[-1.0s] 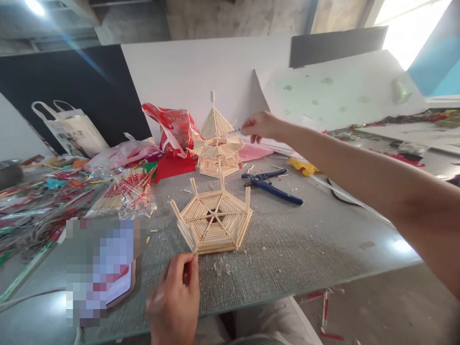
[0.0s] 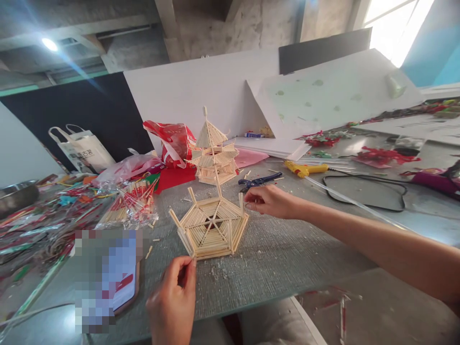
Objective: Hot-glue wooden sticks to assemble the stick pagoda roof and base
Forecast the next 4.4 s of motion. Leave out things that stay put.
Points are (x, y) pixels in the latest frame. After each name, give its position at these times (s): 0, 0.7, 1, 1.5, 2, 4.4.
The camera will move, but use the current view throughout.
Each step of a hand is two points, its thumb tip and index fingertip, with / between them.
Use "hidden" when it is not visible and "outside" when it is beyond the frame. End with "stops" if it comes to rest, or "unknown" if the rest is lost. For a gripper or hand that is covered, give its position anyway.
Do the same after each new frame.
right hand: (250, 206)/(247, 206) (249, 217)/(245, 217) stops

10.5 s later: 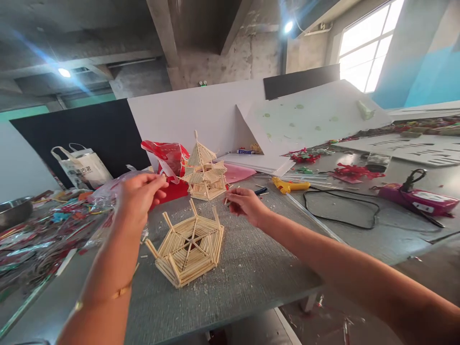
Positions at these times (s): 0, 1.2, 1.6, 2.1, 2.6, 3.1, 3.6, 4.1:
short wooden stick: (227, 196) (227, 214) stops
left hand: (168, 178)/(165, 181) (185, 191)/(186, 193) stops
right hand: (225, 195)/(227, 200) (226, 210)/(224, 209) (225, 211)/(224, 210) (225, 211)/(223, 210) stops

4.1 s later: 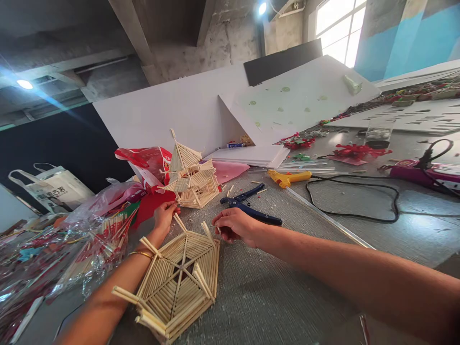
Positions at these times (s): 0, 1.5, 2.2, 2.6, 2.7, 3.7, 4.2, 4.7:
left hand: (174, 201)/(175, 201) (173, 199)/(176, 200) (175, 200)/(177, 200) (174, 199)/(176, 199) (174, 199)/(177, 199) (159, 198)/(161, 199) (166, 203)/(167, 203) (163, 200)/(165, 201)
right hand: (218, 227)/(214, 226) (218, 229)/(215, 229) (216, 227)/(214, 227) (216, 228)/(214, 227) (216, 228)/(213, 227) (210, 212)/(207, 214) unknown

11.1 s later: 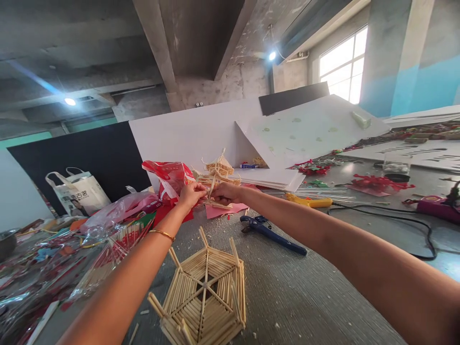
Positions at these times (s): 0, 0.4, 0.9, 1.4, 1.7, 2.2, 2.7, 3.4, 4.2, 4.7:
stick pagoda roof: (218, 179) (214, 180) (204, 192) (202, 194) (202, 197) stops
short wooden stick: hidden hidden hidden hidden (160, 198) outside outside outside outside outside
left hand: (207, 188)/(207, 190) (194, 189)/(193, 190) (194, 212)/(196, 216) (186, 211)/(187, 214) (155, 200)/(154, 198) outside outside outside outside outside
right hand: (212, 199)/(217, 197) (209, 204)/(214, 202) (204, 224)/(209, 225) (208, 224)/(212, 223) (216, 220)/(218, 219) (250, 272)/(245, 267) outside/(229, 336) outside outside outside

